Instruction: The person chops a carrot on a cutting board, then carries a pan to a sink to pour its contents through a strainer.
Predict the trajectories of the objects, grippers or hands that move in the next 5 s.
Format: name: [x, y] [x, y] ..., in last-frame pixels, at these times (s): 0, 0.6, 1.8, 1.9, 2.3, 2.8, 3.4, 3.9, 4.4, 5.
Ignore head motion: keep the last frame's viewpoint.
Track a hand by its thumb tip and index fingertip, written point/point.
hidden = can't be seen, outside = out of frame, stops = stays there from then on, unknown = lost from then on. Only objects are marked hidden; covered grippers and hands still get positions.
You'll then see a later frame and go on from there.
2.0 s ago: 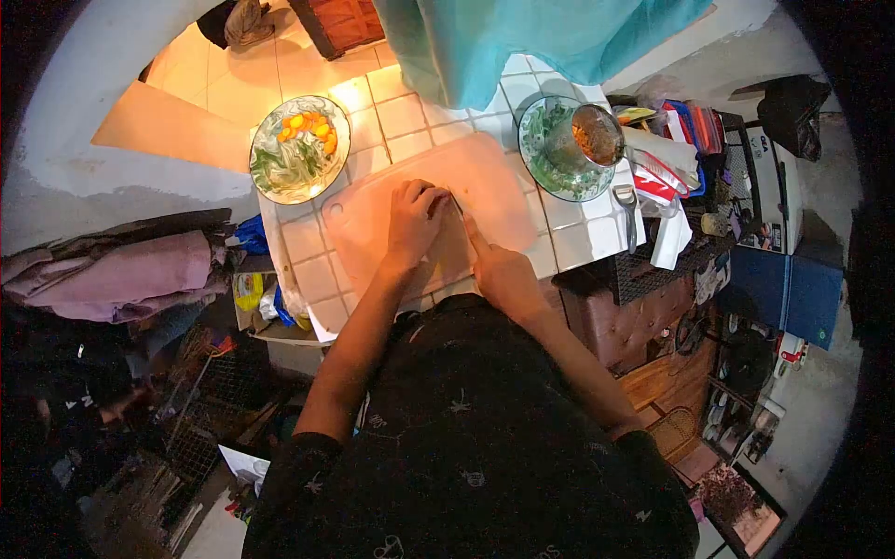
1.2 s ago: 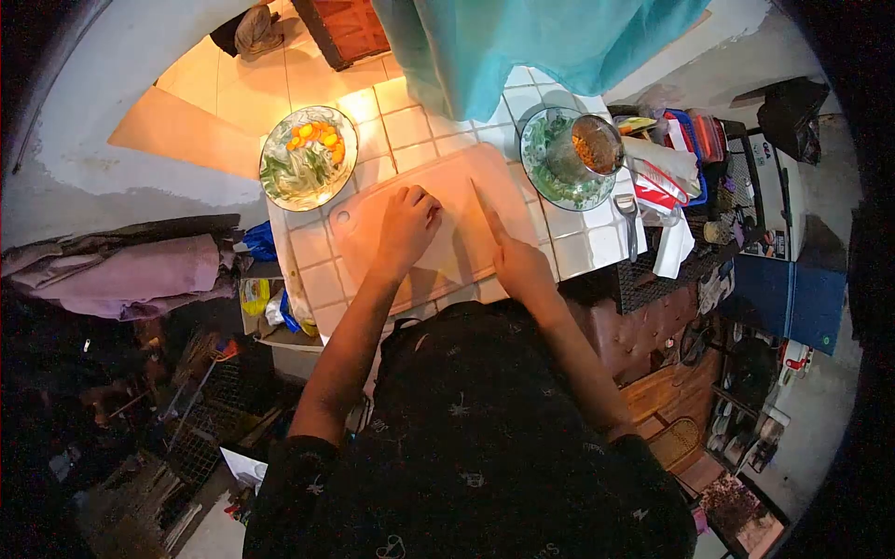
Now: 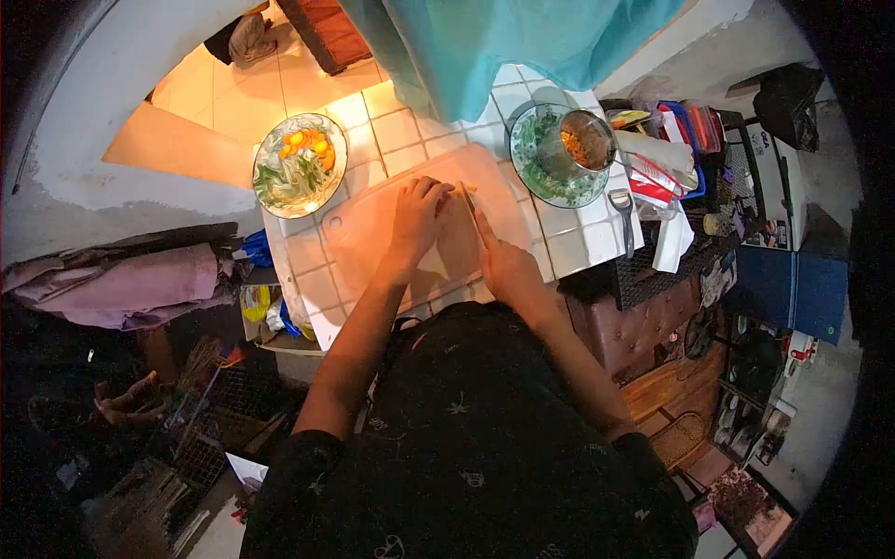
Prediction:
kitchen knife: [473, 212] [469, 210] [462, 216] [463, 214] [464, 218] [461, 218] [454, 220] [476, 211] [462, 218] [467, 215]
sliced carrot strips: [452, 194] [453, 197] hidden hidden hidden hidden [419, 214] [443, 205] hidden hidden
left hand: [449, 200]/[448, 191] [452, 199]/[450, 191] [448, 200]/[447, 194] [448, 200]/[447, 194] [447, 201]/[444, 195] [445, 201]/[444, 195] [418, 223]/[418, 210] [447, 201]/[445, 196] stops

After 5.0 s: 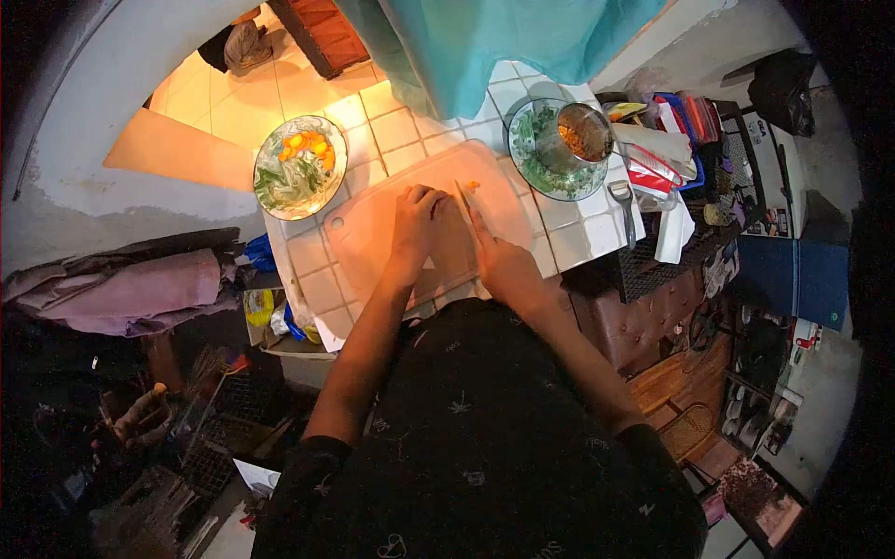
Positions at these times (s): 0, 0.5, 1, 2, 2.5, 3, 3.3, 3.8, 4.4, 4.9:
kitchen knife: [468, 211] [458, 207] [461, 215] [450, 220] [478, 208] [465, 214] [458, 216] [467, 210] [456, 209] [455, 219]
sliced carrot strips: hidden hidden hidden [412, 213] [434, 207] [446, 199] hidden hidden hidden hidden
left hand: [443, 201]/[444, 195] [443, 201]/[443, 195] [442, 202]/[440, 197] [403, 210]/[408, 202] [432, 207]/[430, 200] stops

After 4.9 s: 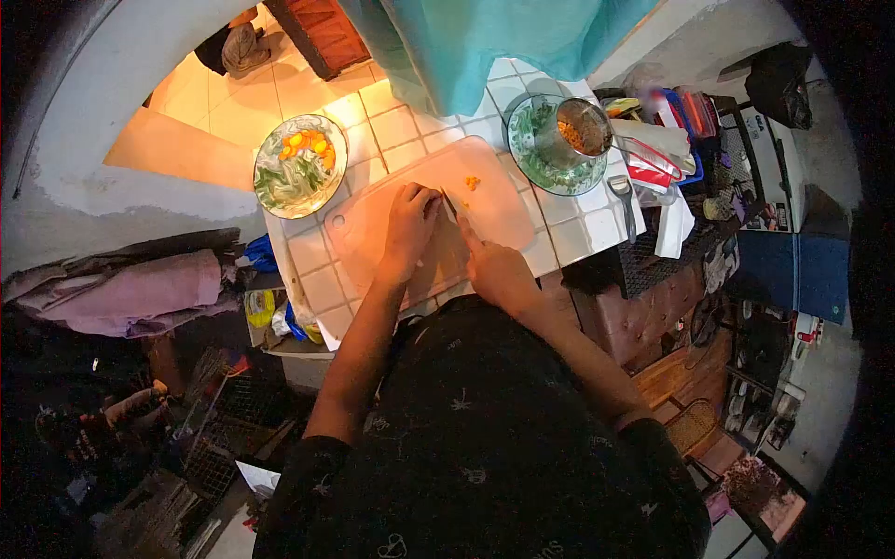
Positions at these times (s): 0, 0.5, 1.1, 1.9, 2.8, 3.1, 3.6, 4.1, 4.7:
kitchen knife: [456, 215] [466, 206] [476, 204] [451, 216] [504, 208] [510, 230] [511, 192] [481, 213] [474, 202]
left hand: [440, 202]/[437, 194] [417, 202]/[423, 193] [428, 204]/[425, 200] [432, 194]/[426, 191] [456, 178]/[461, 175] [453, 178]/[465, 171] [460, 178]/[462, 167] [369, 181]/[367, 172] [322, 147]/[314, 154]
right hand: [474, 261]/[468, 216] [482, 251]/[477, 206] [489, 245]/[485, 200] [467, 261]/[462, 216] [518, 241]/[516, 198] [531, 256]/[518, 219] [533, 220]/[518, 181] [515, 234]/[489, 203] [503, 219]/[479, 190]

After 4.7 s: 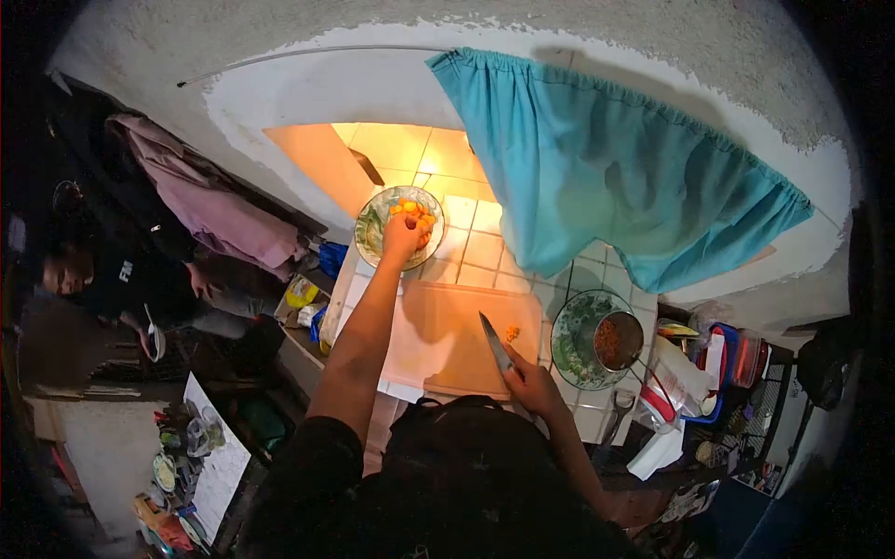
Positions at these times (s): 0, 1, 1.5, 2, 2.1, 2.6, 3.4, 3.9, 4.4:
kitchen knife: [498, 348] [479, 333] [499, 350] [482, 341] [480, 340] [474, 342] stops
carrot chunk: [411, 222] [454, 323] [459, 324] stops
left hand: [425, 226]/[417, 226] [446, 327]/[447, 312] [455, 327]/[455, 313] [465, 336]/[463, 326] stops
right hand: [509, 374]/[508, 342] [487, 369]/[491, 330] [502, 388]/[503, 352] [488, 374]/[489, 338] [486, 372]/[487, 336] [482, 379]/[482, 341] stops

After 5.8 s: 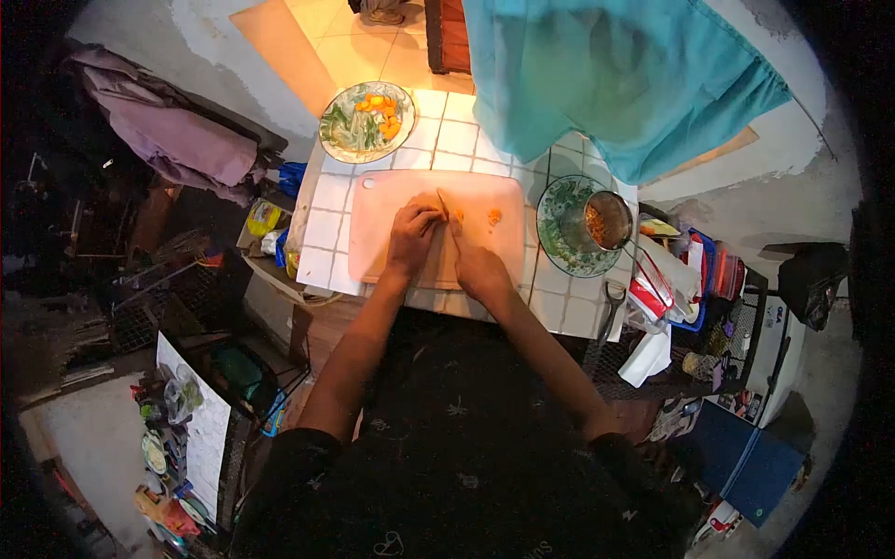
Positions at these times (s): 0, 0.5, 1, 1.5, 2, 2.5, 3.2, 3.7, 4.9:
kitchen knife: [449, 217] [449, 226] [446, 216] [450, 225] [446, 228] [447, 225] [486, 245] [482, 229] [472, 230]
carrot chunk: [442, 214] [440, 214] [441, 212] [443, 213] [442, 213] [447, 213] [446, 209] [459, 208] [454, 211]
left hand: [439, 221]/[438, 215] [436, 221]/[436, 214] [438, 221]/[438, 213] [436, 223]/[436, 215] [435, 223]/[435, 216] [434, 223]/[434, 215] [445, 213]/[440, 203] [455, 214]/[455, 207] [450, 214]/[454, 208]
right hand: [465, 258]/[460, 216] [459, 269]/[458, 227] [458, 255]/[454, 212] [459, 268]/[458, 224] [456, 272]/[453, 228] [462, 262]/[455, 221] [497, 283]/[498, 238] [491, 261]/[490, 223] [484, 269]/[481, 227]

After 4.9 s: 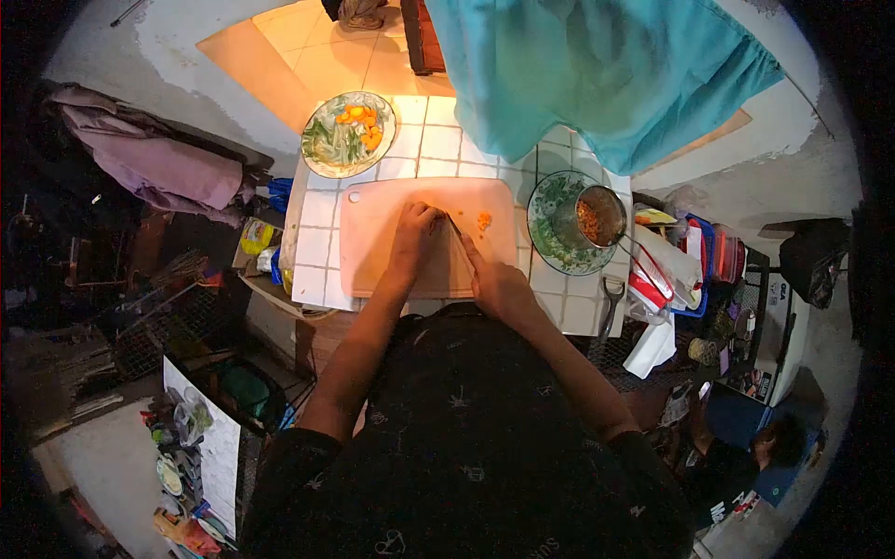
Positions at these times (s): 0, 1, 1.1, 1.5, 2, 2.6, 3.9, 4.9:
kitchen knife: [461, 238] [458, 237] [464, 235] [482, 230] [477, 231] [466, 231] [462, 237] [453, 242]
carrot chunk: [442, 219] [425, 224] [425, 224] [449, 220] [449, 215] [446, 214] [441, 218] [422, 226]
left hand: [438, 222]/[442, 216] [423, 227]/[423, 217] [425, 228]/[422, 221] [446, 218]/[445, 212] [443, 218]/[446, 211] [443, 219]/[445, 212] [439, 220]/[441, 213] [422, 230]/[423, 218]
right hand: [477, 276]/[471, 234] [477, 276]/[469, 234] [480, 273]/[474, 231] [495, 268]/[493, 227] [490, 271]/[487, 230] [480, 268]/[473, 228] [478, 278]/[471, 232] [471, 273]/[462, 233]

